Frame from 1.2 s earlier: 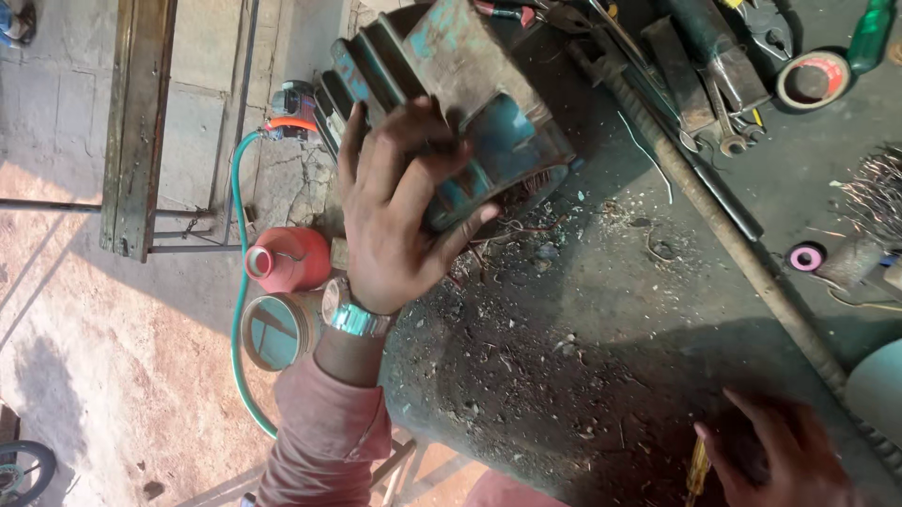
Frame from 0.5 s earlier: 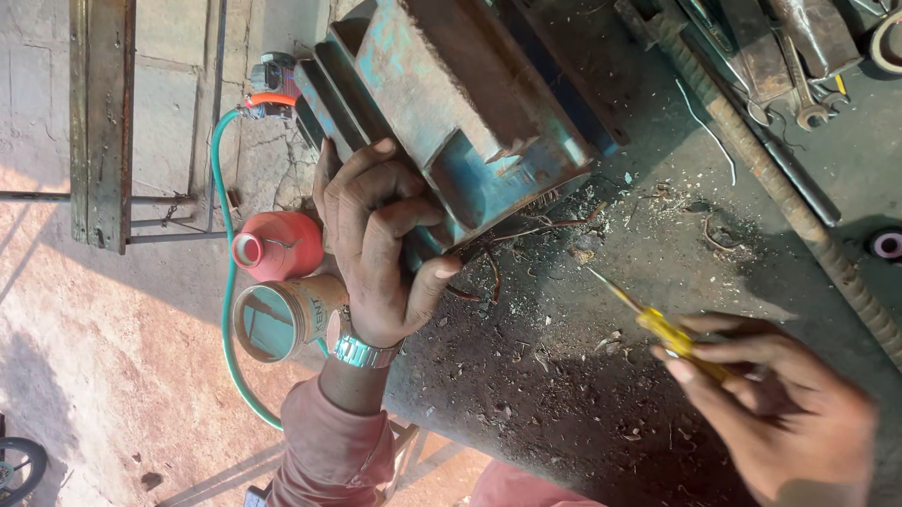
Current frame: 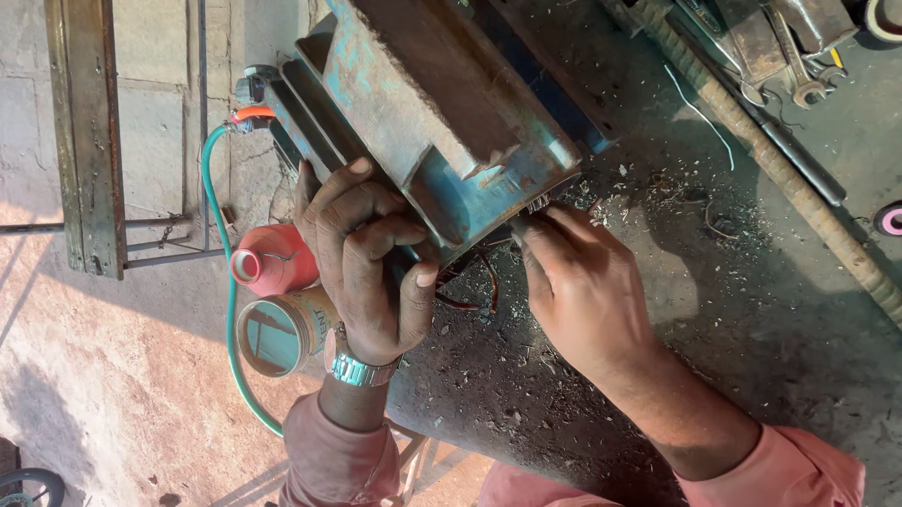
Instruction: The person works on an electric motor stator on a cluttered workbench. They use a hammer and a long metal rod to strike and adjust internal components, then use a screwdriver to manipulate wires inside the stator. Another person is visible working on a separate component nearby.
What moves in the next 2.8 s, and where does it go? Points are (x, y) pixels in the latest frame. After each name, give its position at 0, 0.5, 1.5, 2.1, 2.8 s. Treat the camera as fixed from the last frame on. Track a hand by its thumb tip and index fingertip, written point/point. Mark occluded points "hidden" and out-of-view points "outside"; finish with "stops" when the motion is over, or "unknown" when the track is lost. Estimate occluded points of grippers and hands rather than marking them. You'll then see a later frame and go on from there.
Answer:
yellow-handled screwdriver: (521, 228) (565, 242) (508, 235) stops
left hand: (438, 262)/(412, 228) (439, 248)/(416, 219) (441, 250)/(424, 227) (445, 249)/(425, 220) (445, 243)/(425, 214)
right hand: (527, 238)/(524, 220) (599, 276)/(574, 238) (531, 273)/(518, 242) (527, 265)/(524, 244) (535, 271)/(523, 252)

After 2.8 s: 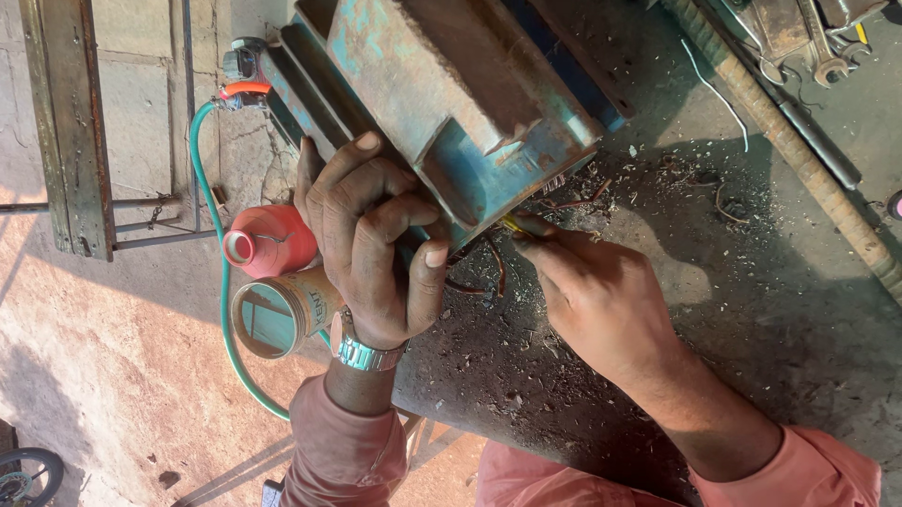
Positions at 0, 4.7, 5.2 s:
blue finned motor stator: (443, 93) hidden (477, 141)
yellow-handled screwdriver: (512, 225) (511, 189) (528, 234)
right hand: (540, 262)/(527, 243) (544, 220)/(539, 190) (545, 253)/(544, 221)

